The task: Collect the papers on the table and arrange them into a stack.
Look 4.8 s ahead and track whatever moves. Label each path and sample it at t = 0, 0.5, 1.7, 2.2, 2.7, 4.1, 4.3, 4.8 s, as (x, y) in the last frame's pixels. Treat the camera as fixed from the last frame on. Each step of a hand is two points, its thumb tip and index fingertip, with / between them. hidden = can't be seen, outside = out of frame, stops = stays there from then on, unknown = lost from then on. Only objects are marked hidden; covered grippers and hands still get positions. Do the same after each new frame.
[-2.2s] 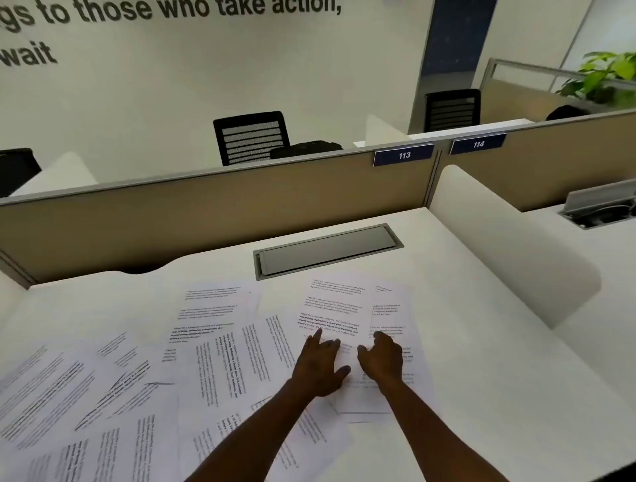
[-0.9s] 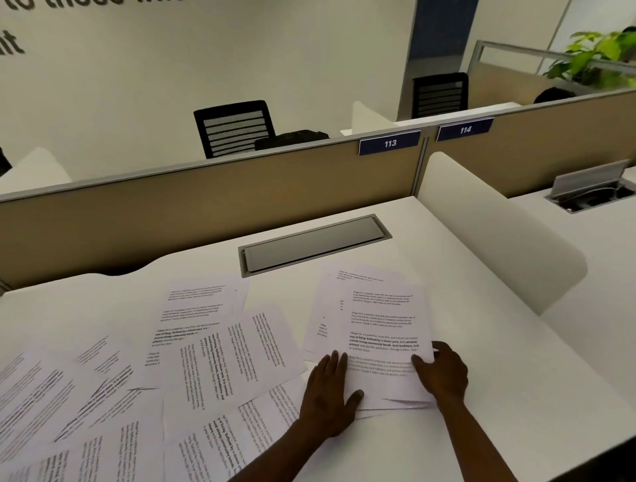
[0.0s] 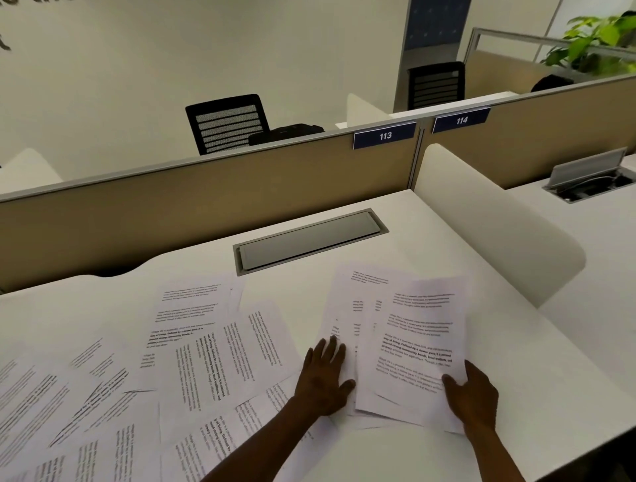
stack of printed papers: (402, 346) (406, 349) (397, 359) (383, 370) (385, 359) (392, 352) stops
printed paper sheets: (223, 360) (223, 360) (223, 360) (223, 360) (223, 360) (259, 400) (261, 415) (257, 429)
left hand: (352, 377)/(340, 339) (351, 374)/(349, 350) (369, 359)/(344, 330) (352, 387)/(347, 352) (319, 359)/(303, 337) (241, 414)/(228, 382) (249, 438)/(237, 407) (227, 416)/(207, 392)
right hand: (444, 378)/(460, 365) (427, 368)/(450, 364) (421, 388)/(429, 370) (420, 361)/(416, 369) (418, 367)/(423, 346) (278, 481)/(288, 404) (281, 474)/(292, 404) outside/(288, 457)

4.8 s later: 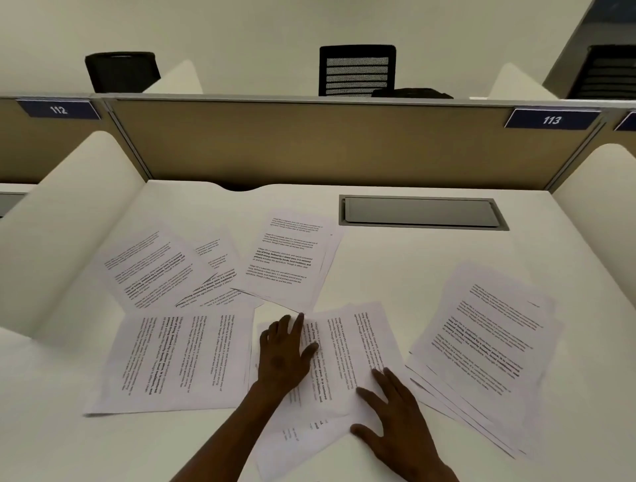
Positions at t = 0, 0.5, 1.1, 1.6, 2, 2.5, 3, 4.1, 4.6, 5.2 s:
printed paper sheets: (333, 363) (328, 386) (332, 388) (357, 336) (435, 322) (491, 342) hidden hidden hidden hidden
printed paper sheets: (286, 256) (286, 256) (286, 256) (286, 256) (286, 256) (286, 256) (286, 256) (313, 276) (315, 278) (357, 287)
left hand: (316, 341)/(299, 315) (330, 346)/(310, 322) (350, 345)/(338, 328) (362, 305)/(371, 276) (416, 284)/(416, 265) (447, 342)/(438, 310) (420, 332)/(414, 302) (311, 294)/(286, 275) (314, 300)/(292, 280) (314, 283)/(303, 269)
right hand: (350, 426)/(358, 397) (349, 442)/(359, 393) (361, 441)/(371, 378) (395, 374)/(440, 341) (467, 354)/(468, 338) (525, 376)/(545, 375) (513, 386)/(546, 380) (342, 303)/(357, 297) (332, 289)/(334, 294) (387, 310)/(395, 292)

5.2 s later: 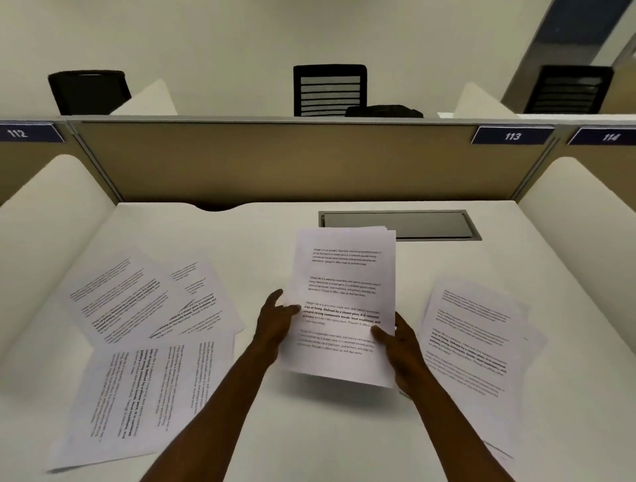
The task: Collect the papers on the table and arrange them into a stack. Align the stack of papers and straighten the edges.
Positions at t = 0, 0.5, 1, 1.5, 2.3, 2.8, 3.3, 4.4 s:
stack of printed papers: (472, 353) (472, 353) (489, 369) (474, 364) (464, 342) stops
printed paper sheets: (340, 306) (449, 355) hidden hidden hidden hidden hidden hidden
printed paper sheets: (149, 393) (149, 393) (149, 393) (149, 393) (149, 393) (152, 396) (176, 395) (169, 354)
left hand: (297, 305)/(285, 291) (409, 343)/(397, 330) (444, 352)/(428, 330) (441, 369)/(427, 339) (408, 356)/(397, 325) (213, 369)/(190, 366) (208, 356)/(190, 341) (152, 328)/(157, 317)
right hand: (371, 328)/(378, 309) (484, 381)/(496, 359) (542, 401)/(552, 383) (533, 388)/(541, 374) (445, 361)/(462, 341) (280, 393)/(282, 364) (245, 418)/(250, 371) (225, 336)/(251, 308)

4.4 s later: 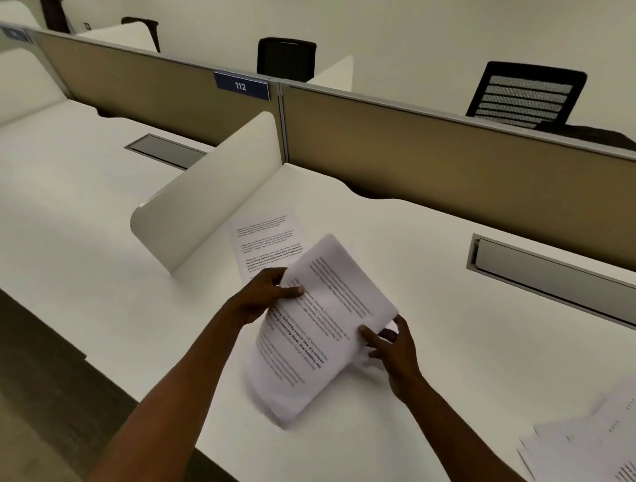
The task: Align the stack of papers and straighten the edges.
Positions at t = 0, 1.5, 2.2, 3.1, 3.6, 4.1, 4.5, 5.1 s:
stack of printed papers: (591, 445) (591, 445) (591, 445) (591, 445) (591, 445) (586, 480) (574, 473) (562, 472)
printed paper sheets: (316, 326) (309, 298) (338, 315) outside outside hidden hidden hidden
left hand: (302, 292)/(305, 282) (289, 292)/(282, 291) (324, 301)/(312, 288) outside outside outside/(624, 427) outside/(607, 411) outside/(614, 419)
right hand: (360, 330)/(385, 311) (338, 294)/(346, 294) (358, 304)/(362, 302) outside outside outside outside outside

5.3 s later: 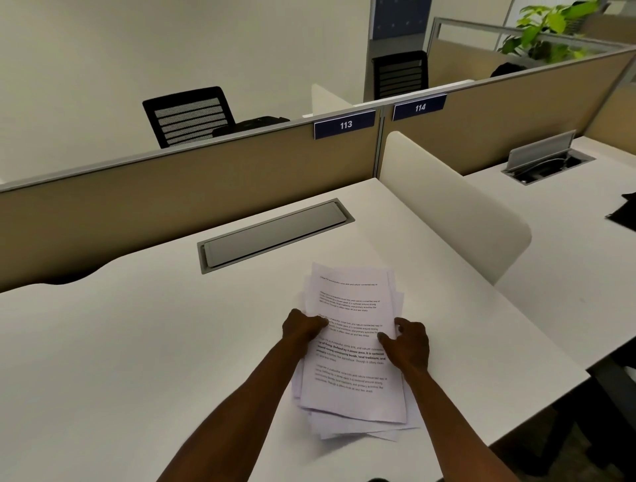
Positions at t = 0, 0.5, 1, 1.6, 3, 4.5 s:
stack of printed papers: (353, 348) (352, 347) (348, 342) (341, 356) (343, 354) (244, 319)
left hand: (329, 322)/(307, 317) (333, 323)/(312, 320) (329, 325)/(327, 315) (319, 331)/(321, 325) (313, 331)/(301, 315) (154, 372)/(149, 358)
right hand: (377, 334)/(396, 321) (377, 338)/(395, 323) (381, 329)/(402, 317) (370, 334)/(377, 316) (360, 329)/(367, 312) (225, 336)/(229, 321)

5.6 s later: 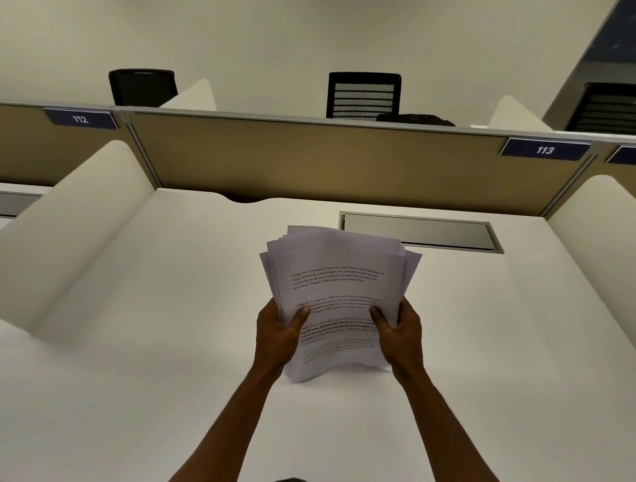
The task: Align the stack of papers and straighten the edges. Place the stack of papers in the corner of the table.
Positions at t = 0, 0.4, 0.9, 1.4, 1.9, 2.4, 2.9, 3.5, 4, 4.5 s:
stack of printed papers: (338, 302) (340, 302) (338, 297) (340, 294) (332, 298) (323, 289) (335, 296) (340, 317) (341, 317) (351, 302)
left hand: (309, 307)/(302, 296) (311, 309)/(304, 296) (310, 311)/(304, 297) (310, 313)/(303, 301) (311, 322)/(303, 308) (303, 254)/(302, 205) (275, 271)/(277, 264) (290, 311)/(286, 299) (292, 309)/(289, 299) (297, 276)/(264, 225)
right hand: (372, 306)/(379, 293) (375, 313)/(382, 296) (377, 312)/(378, 299) (370, 320)/(379, 304) (369, 324)/(371, 316) (379, 305)/(370, 297) (412, 314)/(405, 288) (379, 328)/(385, 313) (378, 328)/(387, 314) (390, 306)/(395, 296)

